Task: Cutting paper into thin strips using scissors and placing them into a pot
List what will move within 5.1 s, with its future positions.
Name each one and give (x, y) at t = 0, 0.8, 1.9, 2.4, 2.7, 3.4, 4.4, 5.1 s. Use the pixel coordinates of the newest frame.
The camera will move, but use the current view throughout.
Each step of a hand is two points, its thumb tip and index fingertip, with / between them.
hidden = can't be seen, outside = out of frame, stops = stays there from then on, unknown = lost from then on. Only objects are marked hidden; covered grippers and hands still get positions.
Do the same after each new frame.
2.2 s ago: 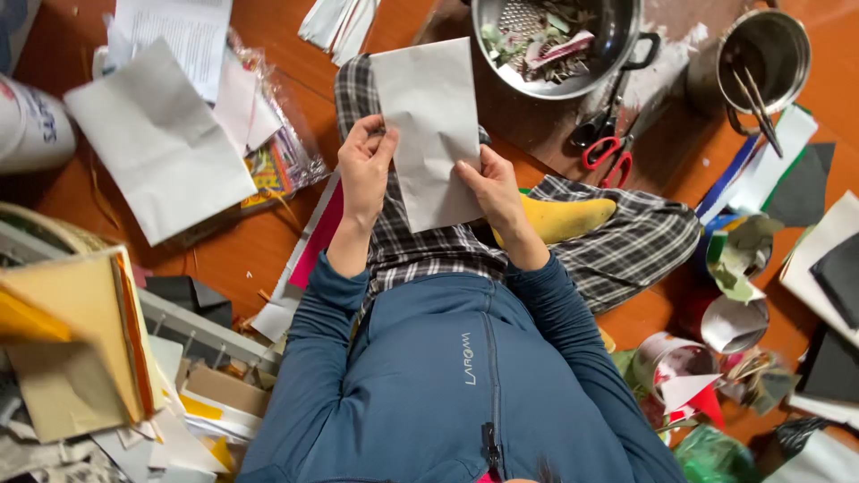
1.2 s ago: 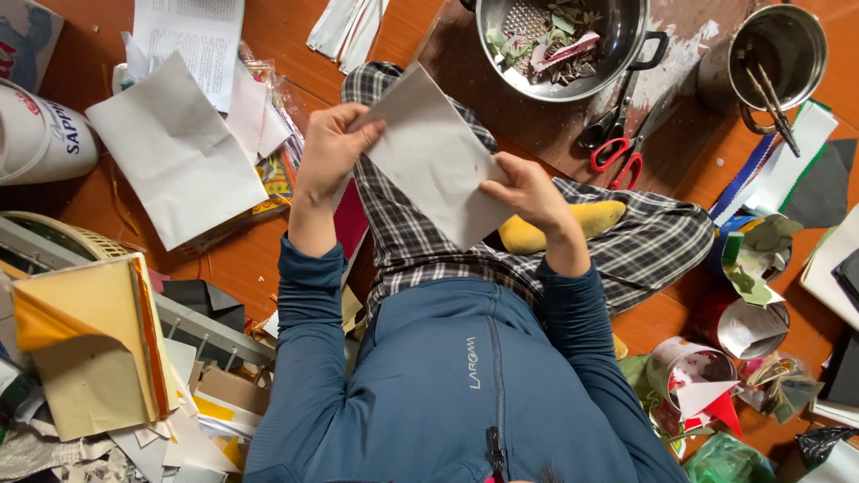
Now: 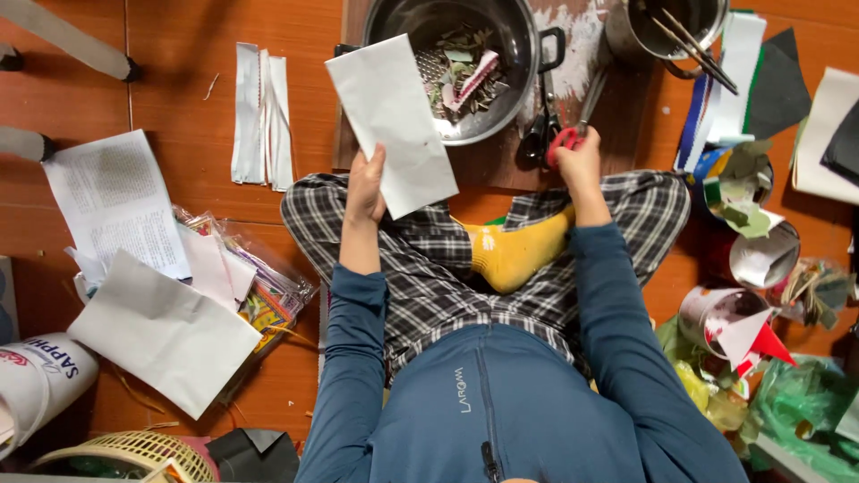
red-handled scissors: (580, 123) (378, 320) outside outside outside outside outside outside
folded white paper sheet: (392, 126) (290, 198) outside outside outside outside outside (494, 446)
left hand: (378, 143)/(382, 134) (331, 153)/(347, 125) (372, 225)/(372, 182) (391, 265)/(398, 235) (410, 266)/(413, 263) (445, 284)/(445, 295) (455, 256)/(462, 254) (436, 262)/(441, 218)
right hand: (555, 154)/(580, 125) (437, 289)/(421, 266) (432, 315)/(428, 297) (436, 322)/(429, 301) (439, 323)/(438, 318) (445, 324)/(451, 313) (447, 324)/(446, 304) (443, 318)/(440, 312)

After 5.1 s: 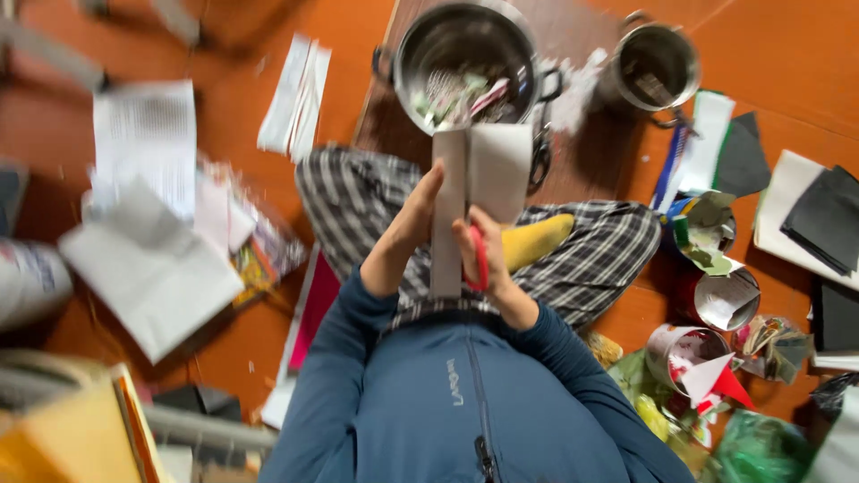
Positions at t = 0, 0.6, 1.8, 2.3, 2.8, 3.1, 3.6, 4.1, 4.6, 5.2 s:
red-handled scissors: (475, 231) (462, 205) (449, 214) (430, 130) (436, 184) (456, 187) (471, 195) (405, 246) (438, 184) (429, 182)
folded white paper sheet: (497, 172) (362, 228) (141, 254) stops
white paper strip: (448, 212) (461, 202) (424, 208) (379, 186) (369, 162) (411, 200) (423, 222) (390, 188) (400, 196) (403, 192)
left hand: (451, 159)/(455, 154) (424, 203)/(431, 189) (416, 265)/(411, 269) (397, 233)/(391, 208) (391, 216)/(379, 177) (411, 247)/(416, 203) (424, 233)/(434, 215) (387, 197)/(397, 190) (394, 189)/(406, 171) (400, 198)/(416, 185)
right hand: (451, 222)/(448, 226) (455, 207)/(459, 236) (425, 221)/(439, 198) (437, 154)/(441, 134) (431, 200)/(437, 182) (435, 198)/(435, 185) (432, 218)/(450, 190) (408, 252)/(403, 208) (405, 206)/(440, 163) (400, 203)/(432, 166)

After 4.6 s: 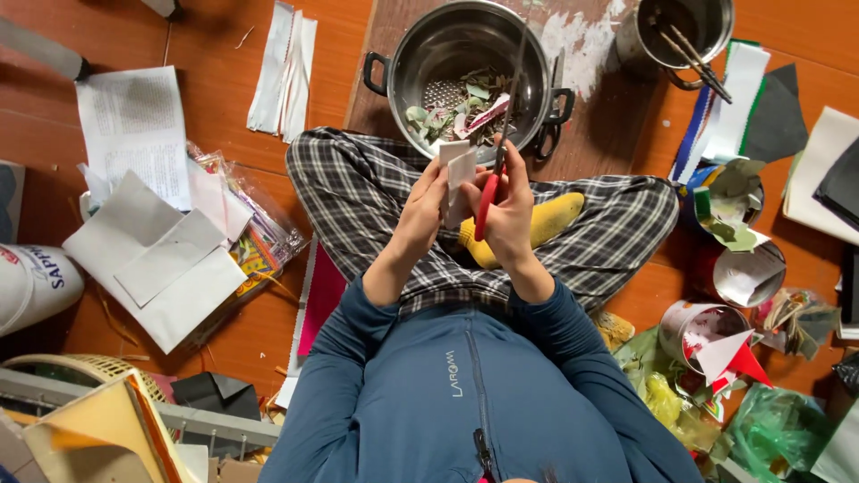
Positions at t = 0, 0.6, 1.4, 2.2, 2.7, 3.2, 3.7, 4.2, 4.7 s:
red-handled scissors: (499, 161) (489, 158) (487, 149) (509, 152) (503, 135) (571, 124) (570, 129) (577, 133) (582, 138)
white paper strip: (456, 174) (460, 170) (470, 196) (471, 191) (486, 168) (504, 173) (511, 179) (510, 177) (512, 170)
left hand: (450, 166)/(463, 145) (457, 177)/(473, 161) (473, 207)/(473, 194) (472, 198)/(462, 207) (479, 187)/(487, 167) (484, 210)/(488, 194) (496, 206)/(477, 209) (489, 198)/(476, 196) (477, 172)/(476, 163)
right hand: (463, 185)/(503, 137) (457, 181)/(492, 140) (466, 191)/(502, 135) (478, 184)/(524, 127) (488, 162)/(524, 111) (540, 151)/(569, 113) (539, 156)/(569, 118) (540, 154)/(576, 117) (546, 158)/(583, 124)

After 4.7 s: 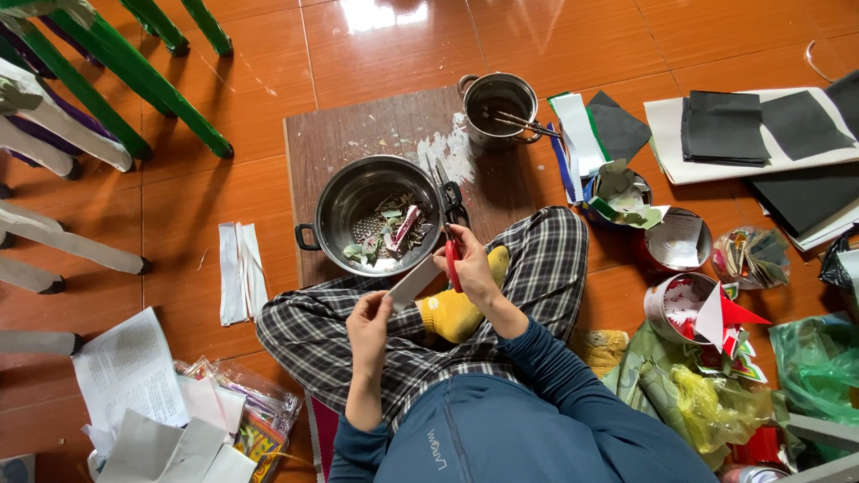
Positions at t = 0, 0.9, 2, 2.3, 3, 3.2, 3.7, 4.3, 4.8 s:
red-handled scissors: (447, 235) (460, 251) (455, 250) (454, 251) (436, 347) (428, 342) (420, 329) stops
white paper strip: (416, 282) (417, 292) (411, 287) (393, 293) (369, 288) (376, 290) (390, 293) (395, 298) (400, 297)
left hand: (392, 297)/(389, 292) (387, 290)/(389, 290) (414, 308)/(402, 280) (395, 297)/(389, 290) (362, 293)/(358, 284) (372, 293)/(365, 284) (382, 294)/(374, 288) (383, 297)/(377, 301) (390, 296)/(385, 303)
right hand: (432, 261)/(442, 226) (444, 278)/(458, 246) (443, 266)/(454, 241) (437, 271)/(453, 237) (438, 361)/(434, 361) (425, 354)/(419, 347) (418, 341)/(416, 342) stops

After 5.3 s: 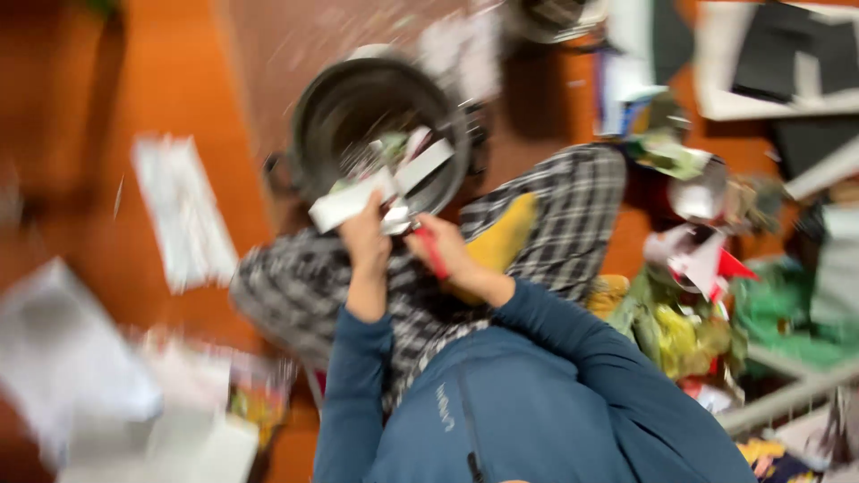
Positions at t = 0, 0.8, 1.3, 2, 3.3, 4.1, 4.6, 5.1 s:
red-handled scissors: (417, 228) (415, 193) (434, 181) (463, 164) (445, 188) (410, 209) (418, 210) (418, 210)
white paper strip: (353, 200) (387, 171) (403, 181) (407, 174) (372, 160) (349, 152) stops
left hand: (378, 187)/(361, 187) (408, 201)/(400, 185) (396, 187)/(394, 183) (407, 191)/(413, 179) (387, 179)/(385, 185) (366, 168)/(366, 178) stops
right hand: (410, 242)/(409, 226) (422, 207)/(420, 182) (424, 210)/(428, 185) (444, 179)/(448, 166) (429, 196)/(433, 177) (408, 233)/(402, 220) (412, 230)/(404, 217) (407, 230)/(405, 213)

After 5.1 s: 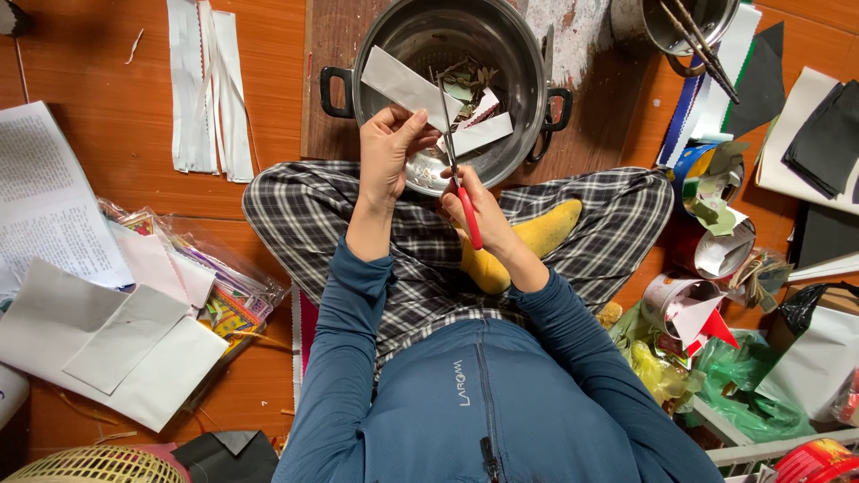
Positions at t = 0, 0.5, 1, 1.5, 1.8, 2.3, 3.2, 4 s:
red-handled scissors: (456, 176) (455, 175) (459, 178) (459, 177) (459, 171) (480, 166) (483, 166) (472, 175)
white paper strip: (409, 89) (413, 89) (419, 90) (422, 95) (420, 108) (445, 133) (444, 133) (437, 102)
left hand: (422, 113)/(417, 122) (427, 114)/(422, 123) (433, 119)/(427, 126) (437, 120)/(431, 123) (441, 119)/(435, 124) (467, 131)/(460, 140) (469, 139)/(459, 135) (462, 127)/(448, 122)
right hand: (440, 193)/(440, 172) (441, 194)/(442, 173) (451, 202)/(444, 185) (452, 202)/(446, 186) (446, 197)/(441, 182) (458, 193)/(455, 177) (457, 194)/(458, 167) (456, 204)/(453, 186)

